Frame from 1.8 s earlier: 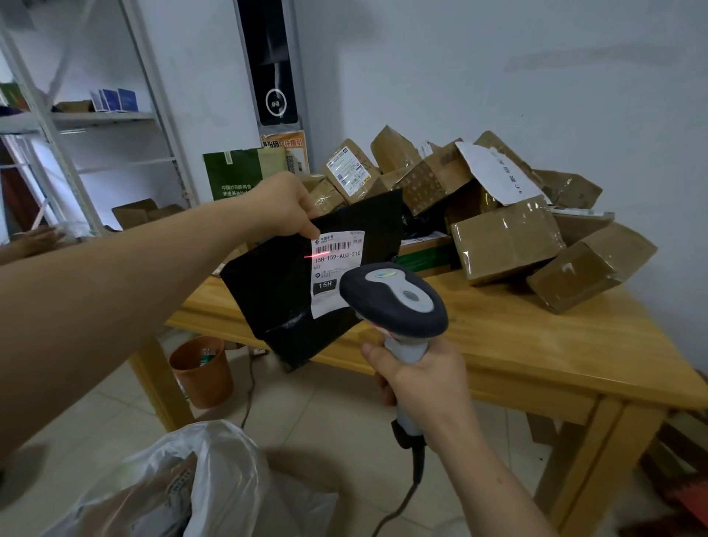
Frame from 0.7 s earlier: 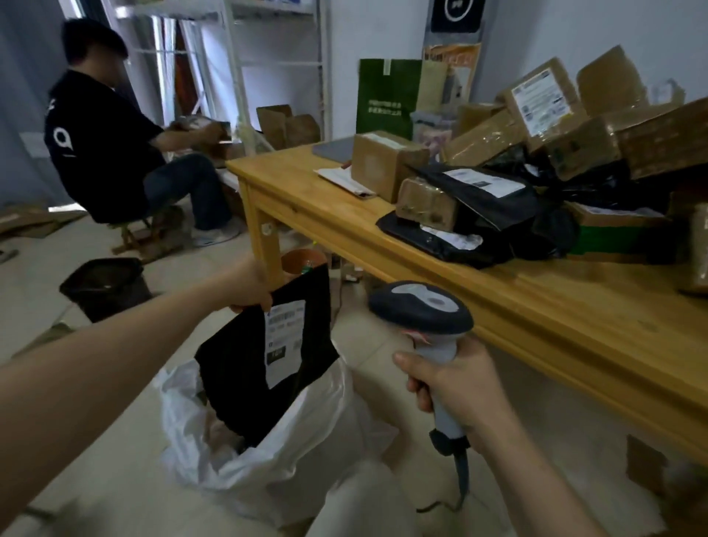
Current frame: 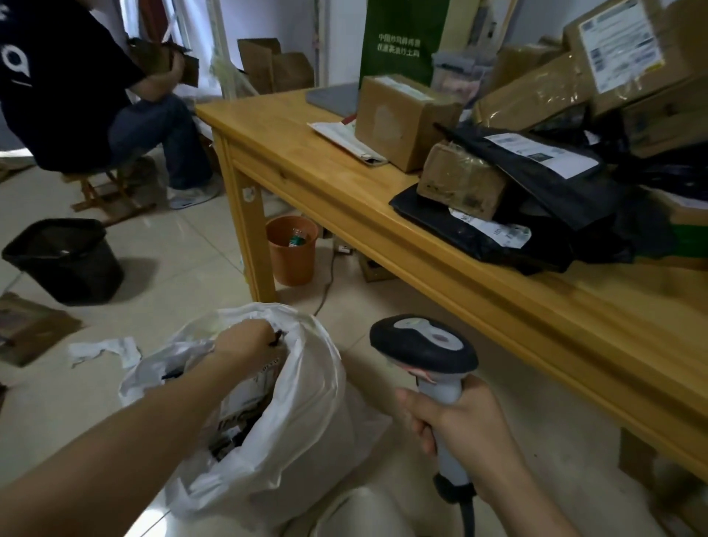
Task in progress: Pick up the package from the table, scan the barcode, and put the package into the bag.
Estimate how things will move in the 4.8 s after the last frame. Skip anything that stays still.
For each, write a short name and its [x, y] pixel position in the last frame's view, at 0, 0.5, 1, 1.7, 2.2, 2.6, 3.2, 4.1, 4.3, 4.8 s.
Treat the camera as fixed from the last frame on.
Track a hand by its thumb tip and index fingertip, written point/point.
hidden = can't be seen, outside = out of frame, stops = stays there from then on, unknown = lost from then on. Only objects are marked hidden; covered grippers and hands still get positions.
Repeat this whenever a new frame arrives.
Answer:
handheld barcode scanner: [437, 384] [595, 359] outside outside outside outside outside [344, 340] [331, 370] [308, 371]
flat black mailer with white label: [542, 172] [542, 172] [581, 163] [534, 198] [462, 136] [446, 133] [447, 137] [185, 340] [248, 333] [225, 367]
left hand: [275, 346]/[267, 350] [519, 202]/[493, 197] [557, 151]/[564, 134] [525, 153]/[507, 141] [512, 43]/[521, 17] [495, 31]/[502, 2] [498, 25]/outside [184, 294]/[196, 293] [242, 343]/[248, 337] [259, 400]/[255, 353]
right hand: [396, 394]/[411, 410] [528, 355]/[553, 389] [663, 379]/[688, 413] outside outside outside outside [317, 353]/[320, 353] [304, 380]/[314, 380] [292, 374]/[305, 371]

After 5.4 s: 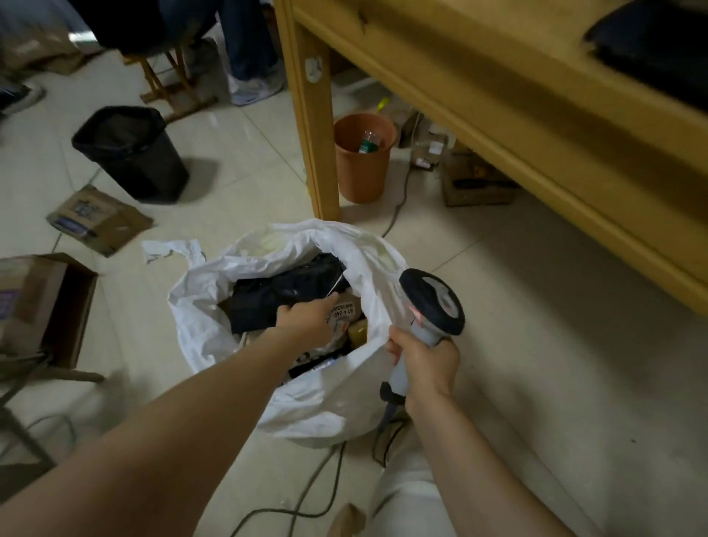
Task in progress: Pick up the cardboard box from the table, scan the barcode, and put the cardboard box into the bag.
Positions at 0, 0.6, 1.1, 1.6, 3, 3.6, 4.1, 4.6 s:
handheld barcode scanner: [423, 330] hidden hidden hidden hidden [606, 466] outside hidden
small taped cardboard box: outside outside outside outside outside [270, 304] [296, 353] [296, 353]
left hand: [325, 321]/[336, 288] [697, 192]/outside outside unknown

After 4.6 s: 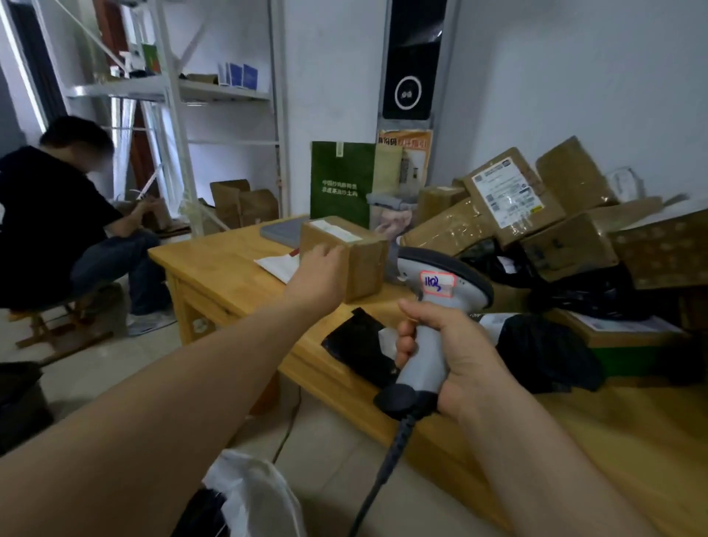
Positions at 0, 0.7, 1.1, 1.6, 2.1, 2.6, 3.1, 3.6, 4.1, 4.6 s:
handheld barcode scanner: [434, 316] [462, 309] [563, 400] outside outside outside outside outside outside outside
larger cardboard box with white label: [346, 257] [357, 248] [413, 322] outside outside outside outside outside outside outside
left hand: [339, 284]/[341, 242] [338, 244]/[373, 201] [360, 403]/[363, 294] outside/[636, 517] outside/[525, 469] [353, 320]/[312, 306] [204, 345]/[187, 326] [184, 353]/[164, 331] [123, 446]/[81, 435] [161, 528]/outside
right hand: [388, 306]/[399, 315] [418, 309]/[427, 313] [514, 368]/[516, 368] outside outside outside unknown

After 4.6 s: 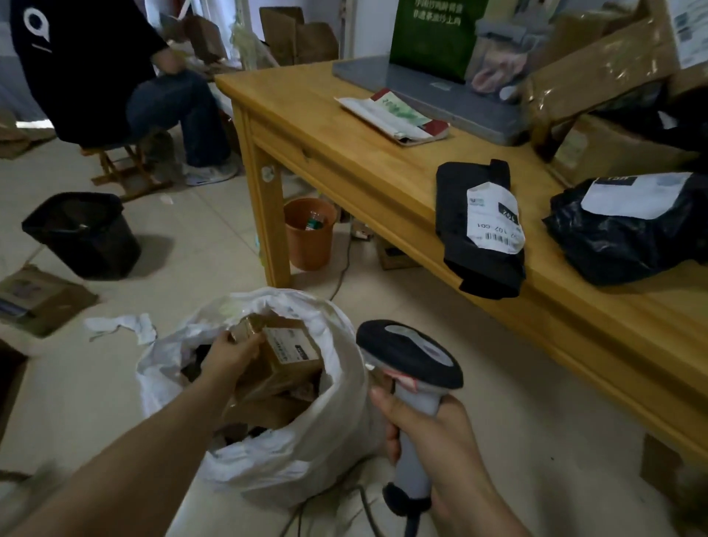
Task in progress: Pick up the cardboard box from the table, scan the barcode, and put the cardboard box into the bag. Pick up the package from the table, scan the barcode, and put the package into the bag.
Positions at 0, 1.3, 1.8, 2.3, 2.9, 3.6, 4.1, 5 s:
handheld barcode scanner: [415, 396] [674, 491] [680, 512] [699, 511] [694, 470] outside outside [507, 514]
larger cardboard box with white label: [274, 354] [289, 375] stops
narrow black mailer with white label: [481, 227] [452, 214] [443, 209] [435, 205] [431, 124] [344, 213] [355, 202] [261, 297]
left hand: [263, 328]/[248, 336] [446, 219]/[422, 233] unknown
right hand: [371, 389]/[391, 417] [591, 451]/[619, 510] [585, 469]/outside [607, 465]/outside [578, 445]/[650, 516] outside outside [414, 499]/outside

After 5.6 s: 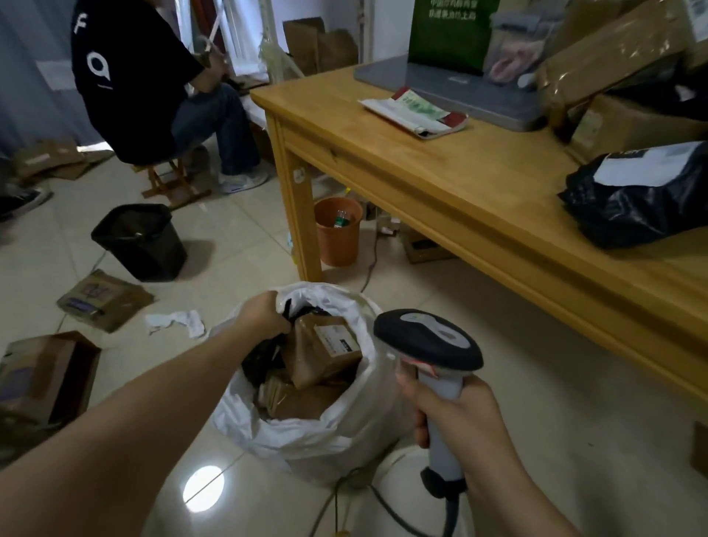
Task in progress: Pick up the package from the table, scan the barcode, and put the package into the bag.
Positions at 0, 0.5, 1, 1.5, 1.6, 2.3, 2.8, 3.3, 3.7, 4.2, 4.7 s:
handheld barcode scanner: [437, 380] [651, 387] outside outside outside outside outside outside outside outside [481, 363]
narrow black mailer with white label: [267, 349] hidden hidden hidden hidden hidden hidden hidden hidden hidden [277, 365]
crumpled black plastic package with white label: [642, 194] [642, 194] [661, 185] [639, 253] [647, 255] [603, 290] [691, 266] outside outside [694, 247] [323, 326]
left hand: [288, 328]/[275, 302] [561, 234]/[543, 189] [675, 211]/outside [610, 297]/[649, 303] [635, 317]/[645, 307] [688, 251]/[651, 211] outside outside outside [677, 125]/[659, 134] [275, 269]/[268, 278]
right hand: [395, 377]/[411, 405] [582, 357]/[595, 396] outside outside outside outside outside outside outside outside [438, 371]/[443, 375]

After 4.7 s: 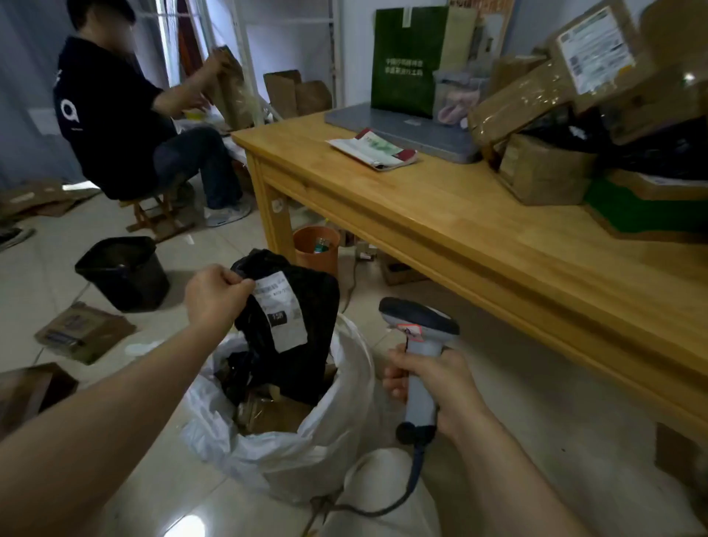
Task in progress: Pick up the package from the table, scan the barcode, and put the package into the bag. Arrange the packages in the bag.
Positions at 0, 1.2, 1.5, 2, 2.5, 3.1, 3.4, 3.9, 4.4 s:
handheld barcode scanner: [421, 350] [370, 335] [384, 347] [383, 339] [349, 329] [331, 274] [334, 283] [324, 237] [322, 244]
crumpled black plastic package with white label: [288, 323] [311, 299] [305, 299] [304, 309] [258, 315] stops
large white woven bag: [282, 410] [282, 410] [282, 410] [284, 399] [290, 408] [297, 380] [292, 397] [282, 370] [268, 390]
left hand: [249, 280]/[243, 288] [308, 318]/[293, 316] [323, 368]/[323, 335] [317, 375]/[319, 357] [224, 373]/[212, 381] [199, 359]/[195, 359] [198, 362]/[196, 377] [177, 319]/[178, 323] [139, 367]/[145, 388]
right hand: [387, 359]/[391, 362] [352, 340]/[357, 336] [368, 352]/[365, 343] [363, 347]/[370, 340] [323, 352]/[338, 340] [316, 288]/[327, 275] [319, 298]/[331, 285] [306, 252]/[314, 235] [303, 257]/[315, 242]

